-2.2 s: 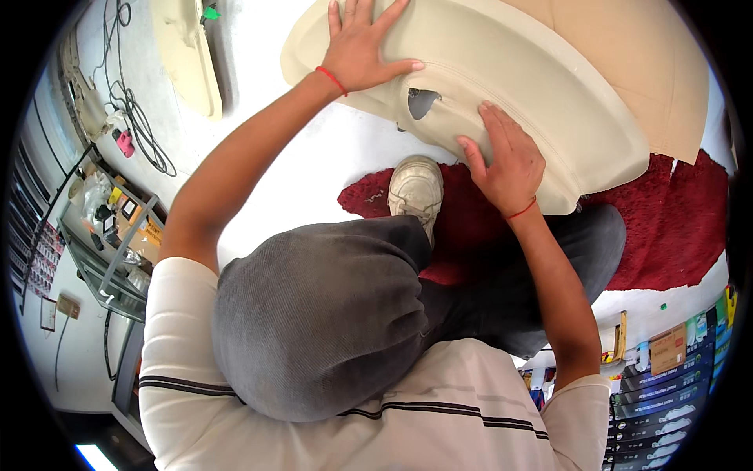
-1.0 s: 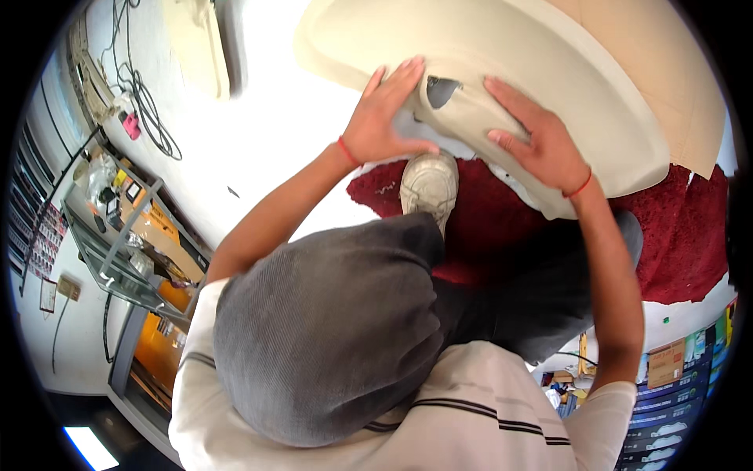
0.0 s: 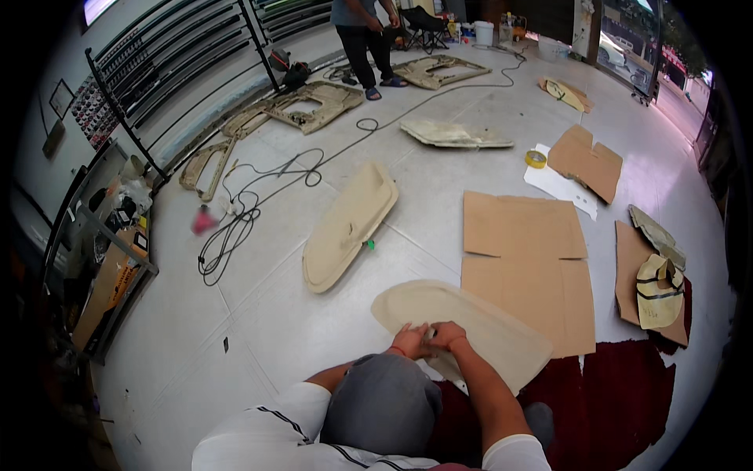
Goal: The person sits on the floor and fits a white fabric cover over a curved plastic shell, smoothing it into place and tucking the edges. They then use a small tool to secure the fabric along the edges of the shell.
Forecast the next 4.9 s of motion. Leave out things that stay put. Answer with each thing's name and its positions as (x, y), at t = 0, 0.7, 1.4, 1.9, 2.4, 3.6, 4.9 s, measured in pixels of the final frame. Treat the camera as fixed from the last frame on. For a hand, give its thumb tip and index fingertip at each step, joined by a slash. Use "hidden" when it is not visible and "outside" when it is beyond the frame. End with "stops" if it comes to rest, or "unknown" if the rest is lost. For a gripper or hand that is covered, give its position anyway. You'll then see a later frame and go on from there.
curved plastic panel with cream fabric cover: (465, 332) (462, 344) (465, 343) (470, 349) (467, 349) (463, 340) (457, 340)
left hand: (433, 355)/(426, 328) (419, 364)/(420, 347) (442, 370)/(431, 334) (445, 368)/(439, 345) (449, 370)/(443, 337) (444, 374)/(431, 351) (439, 377)/(435, 334)
right hand: (424, 346)/(432, 329) (424, 359)/(433, 341) (481, 376)/(482, 362) (465, 359)/(464, 354) (477, 371)/(480, 358) (439, 350)/(442, 348) (435, 349)/(437, 347)

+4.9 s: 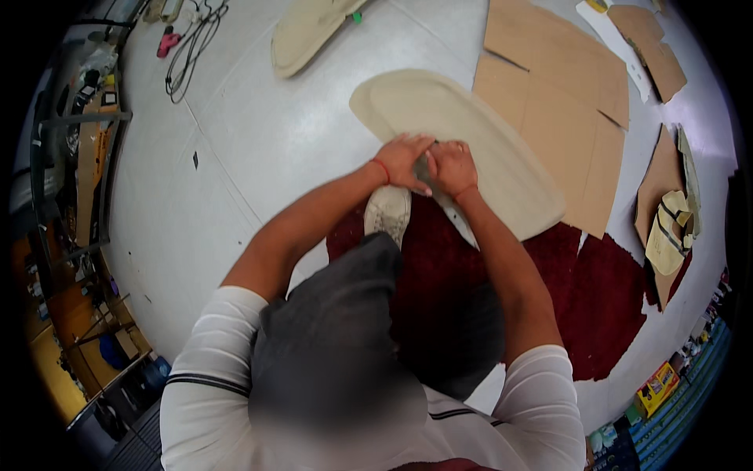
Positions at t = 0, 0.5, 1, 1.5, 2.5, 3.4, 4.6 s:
curved plastic panel with cream fabric cover: (461, 151) (466, 138) (474, 125) (473, 147) (472, 155) (452, 151) (458, 180)
left hand: (431, 191)/(436, 136) (381, 157)/(385, 155) (461, 130)/(471, 125) (455, 130)/(473, 128) (443, 136)/(459, 122) (419, 124)/(451, 115) (415, 122)/(455, 115)
right hand: (432, 155)/(435, 152) (456, 136)/(465, 145) (482, 119)/(503, 148) (484, 117)/(503, 152) (483, 160)/(482, 158) (444, 155)/(460, 105) (463, 224)/(489, 141)

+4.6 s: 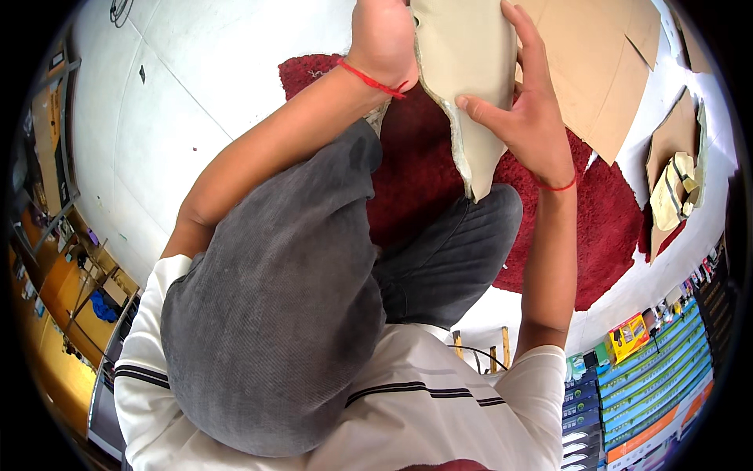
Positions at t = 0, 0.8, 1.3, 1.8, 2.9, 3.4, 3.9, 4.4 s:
curved plastic panel with cream fabric cover: (465, 41) (470, 54) (478, 34) (477, 23) outside outside (534, 21) (579, 64)
left hand: outside outside outside outside outside outside outside (567, 56)/(578, 44)
right hand: (468, 101)/(511, 2) (466, 111)/(523, 16) (466, 68)/outside (449, 10)/outside outside outside (533, 5)/(553, 5) (604, 22)/(597, 38)

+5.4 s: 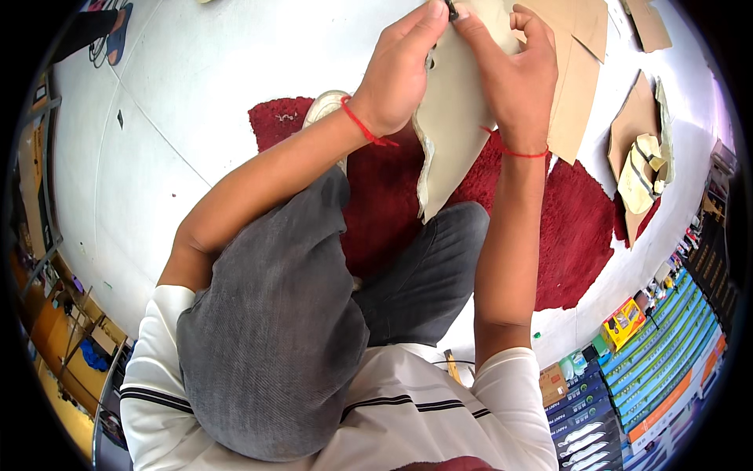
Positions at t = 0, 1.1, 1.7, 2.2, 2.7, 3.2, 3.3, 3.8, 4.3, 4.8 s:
curved plastic panel with cream fabric cover: (471, 53) (455, 81) (457, 85) (452, 68) (432, 66) (391, 67) (376, 71) (382, 62) (365, 73) (355, 71)
left hand: (435, 7)/(466, 21) outside/(460, 2) outside/(466, 3) (407, 2)/(457, 4) (379, 0)/(433, 0) (344, 51)/(337, 53) (324, 64)/(319, 67) (314, 39)/(330, 53) (329, 47)/(344, 50) (312, 41)/(322, 55)
right hand: (459, 21)/(501, 18) (428, 106)/(506, 44) (431, 117)/(520, 53) (438, 27)/outside (406, 104)/(488, 41) (363, 76)/(444, 18) (358, 99)/(426, 33) (352, 42)/(381, 2) (349, 51)/(382, 19) (350, 121)/(385, 51)

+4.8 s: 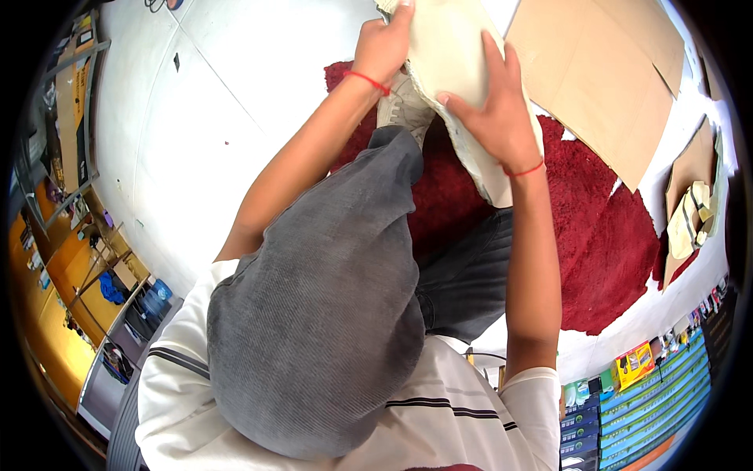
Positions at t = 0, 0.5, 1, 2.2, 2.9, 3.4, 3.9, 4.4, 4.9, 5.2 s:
curved plastic panel with cream fabric cover: (453, 47) (444, 76) (456, 105) (483, 99) (491, 92) (535, 100) (516, 82) (512, 81) (512, 83) (504, 84)
left hand: (409, 7)/(416, 24) (376, 21)/(395, 29) (367, 30)/(382, 39) (472, 133)/(495, 89) (492, 144)/(506, 98) (516, 135)/(540, 118) (516, 140)/(517, 113) (516, 149)/(524, 118) (509, 147)/(536, 127) (512, 153)/(542, 129)
right hand: (443, 97)/(490, 34) (431, 98)/(472, 39) (465, 169)/(498, 124) (511, 176)/(507, 169) (522, 165)/(516, 164) (506, 152)/(531, 154) (513, 152)/(503, 152) (526, 157)/(517, 159) (521, 161)/(513, 159) (516, 160)/(514, 159)

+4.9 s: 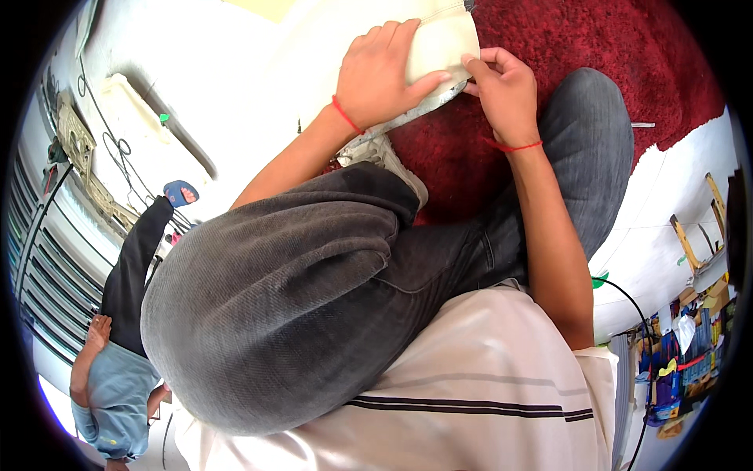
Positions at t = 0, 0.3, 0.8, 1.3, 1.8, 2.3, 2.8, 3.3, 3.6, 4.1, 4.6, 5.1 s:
curved plastic panel with cream fabric cover: (347, 49) (349, 57) (353, 44) outside (356, 47) (355, 56) (352, 68) (350, 67) (348, 70) (347, 71) (348, 74) (350, 77)
left hand: (436, 73)/(414, 26) (448, 67)/(419, 16) (435, 93)/(429, 23) (309, 129)/(317, 46) (430, 95)/(438, 48) (432, 68)/(430, 50) (444, 76)/(421, 66) (429, 95)/(417, 70) (442, 103)/(422, 71) (425, 119)/(408, 77) (423, 110)/(411, 73) (425, 107)/(410, 71)
right hand: (464, 56)/(464, 60) (462, 62)/(464, 59) (466, 38)/(466, 38) (379, 129)/(387, 83) (443, 50)/(456, 70) (453, 58)/(464, 70) (454, 68)/(463, 77) (453, 74)/(459, 83) (454, 69)/(460, 78) (452, 68)/(458, 78) (450, 117)/(457, 113) (446, 115)/(450, 126)

